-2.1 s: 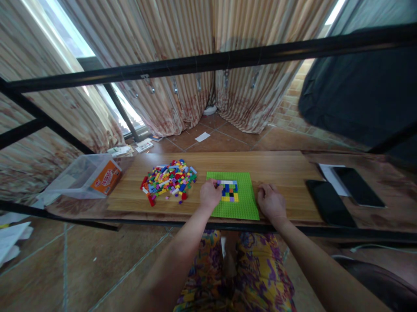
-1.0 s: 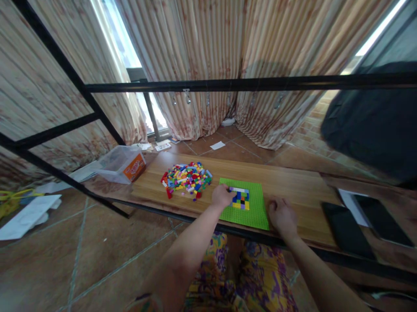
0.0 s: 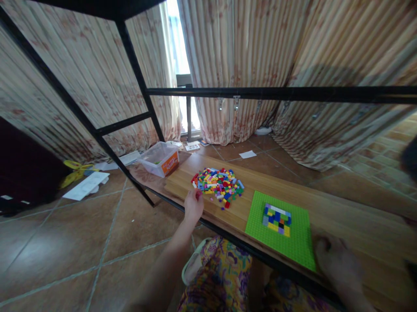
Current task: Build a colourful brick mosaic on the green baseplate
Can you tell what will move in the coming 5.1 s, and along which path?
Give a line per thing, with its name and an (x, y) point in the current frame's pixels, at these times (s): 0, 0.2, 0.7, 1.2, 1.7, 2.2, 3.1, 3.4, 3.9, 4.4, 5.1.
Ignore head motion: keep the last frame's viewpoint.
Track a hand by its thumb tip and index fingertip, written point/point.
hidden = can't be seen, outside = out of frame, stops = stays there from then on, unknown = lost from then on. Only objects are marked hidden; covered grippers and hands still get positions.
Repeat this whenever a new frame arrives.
small blue brick: hidden hidden hidden hidden hidden (257, 210) (271, 211) (271, 212) (269, 212) (268, 211) (266, 209)
left hand: (200, 196)/(201, 191) (200, 186)/(202, 180) (211, 181)/(215, 180) (212, 180)/(217, 179) (213, 179)/(216, 180) (258, 212)/(262, 215) (275, 212)/(277, 215) (275, 212)/(277, 213) (272, 213)/(275, 212) (273, 214)/(275, 217) (268, 225)/(276, 217)

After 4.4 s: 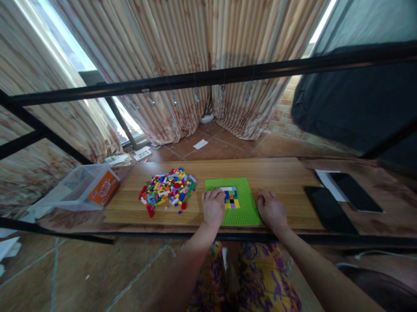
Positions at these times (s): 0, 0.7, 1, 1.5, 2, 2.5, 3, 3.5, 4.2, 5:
small toy brick: hidden hidden hidden hidden hidden hidden (202, 188) (227, 190) hidden hidden
left hand: (223, 197)/(226, 198) (222, 209)/(226, 199) (172, 190)/(171, 184) (167, 185)/(167, 184) (165, 183)/(168, 183) (167, 185)/(170, 185) (198, 187)/(201, 188) (226, 194)/(229, 193) (227, 194)/(228, 197) (227, 202)/(227, 192)

